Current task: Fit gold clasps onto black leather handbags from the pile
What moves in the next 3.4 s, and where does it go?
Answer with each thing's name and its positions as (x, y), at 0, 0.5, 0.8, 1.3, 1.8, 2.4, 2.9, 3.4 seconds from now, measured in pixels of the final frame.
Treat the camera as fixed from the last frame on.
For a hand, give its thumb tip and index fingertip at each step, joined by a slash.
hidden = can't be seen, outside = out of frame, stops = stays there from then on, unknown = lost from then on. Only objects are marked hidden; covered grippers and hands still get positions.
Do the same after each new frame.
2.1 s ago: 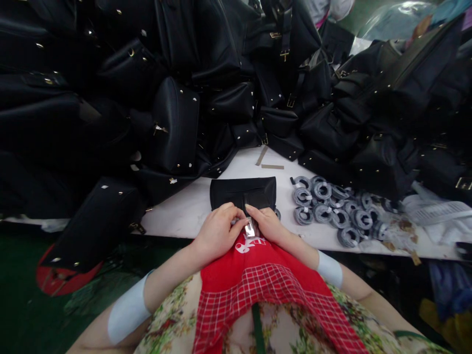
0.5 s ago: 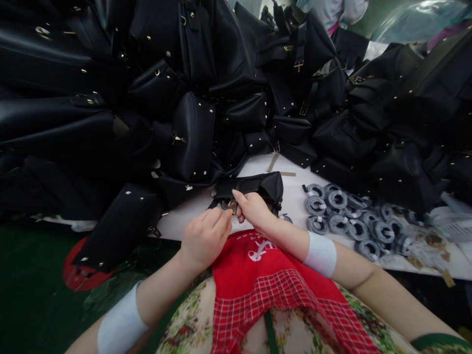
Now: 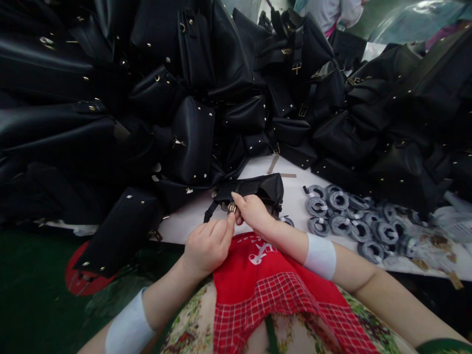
black leather handbag with gold clasp: (249, 195) (251, 196) (249, 196) (246, 201) (246, 207) (242, 206) (355, 175) (335, 186)
left hand: (231, 226)/(235, 217) (215, 209)/(216, 210) (220, 203)/(224, 207) (233, 199)/(236, 204) (224, 198)/(228, 199) (201, 201)/(200, 192) (202, 206)/(206, 200) (210, 209)/(212, 203)
right hand: (231, 193)/(232, 216) (229, 196)/(232, 221) (233, 192)/(232, 216) (235, 221)/(239, 228) (237, 228)/(238, 235) (263, 200)/(258, 205) (421, 134)/(410, 146) (308, 199)/(320, 176)

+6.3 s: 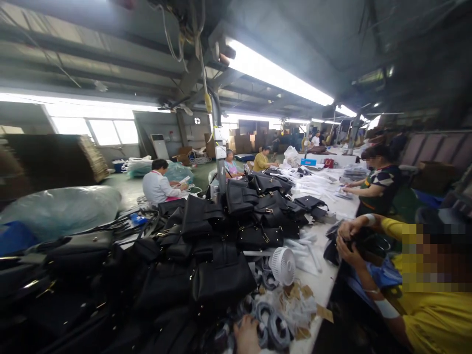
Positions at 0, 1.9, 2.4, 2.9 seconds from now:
bunch of coiled grey straps: (262, 325) (245, 156) hidden hidden
right hand: (239, 330)/(235, 329) (246, 159)/(246, 153) (255, 235)/(254, 237) (280, 319)/(262, 313)

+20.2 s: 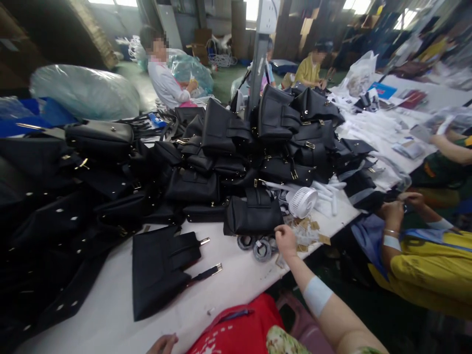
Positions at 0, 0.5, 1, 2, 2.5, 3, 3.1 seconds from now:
black leather handbag with gold buckle: (253, 214) (216, 238) (217, 233) (217, 233) (212, 250) (90, 321) (73, 330)
small bunch of coiled grey straps: hidden (257, 207) (252, 206) (249, 226) (251, 225) hidden hidden
right hand: (276, 231)/(270, 229) (241, 230)/(242, 224) (251, 212)/(255, 202) (246, 223)/(248, 224) (222, 228)/(224, 225) (116, 307)/(131, 284) (99, 320)/(116, 295)

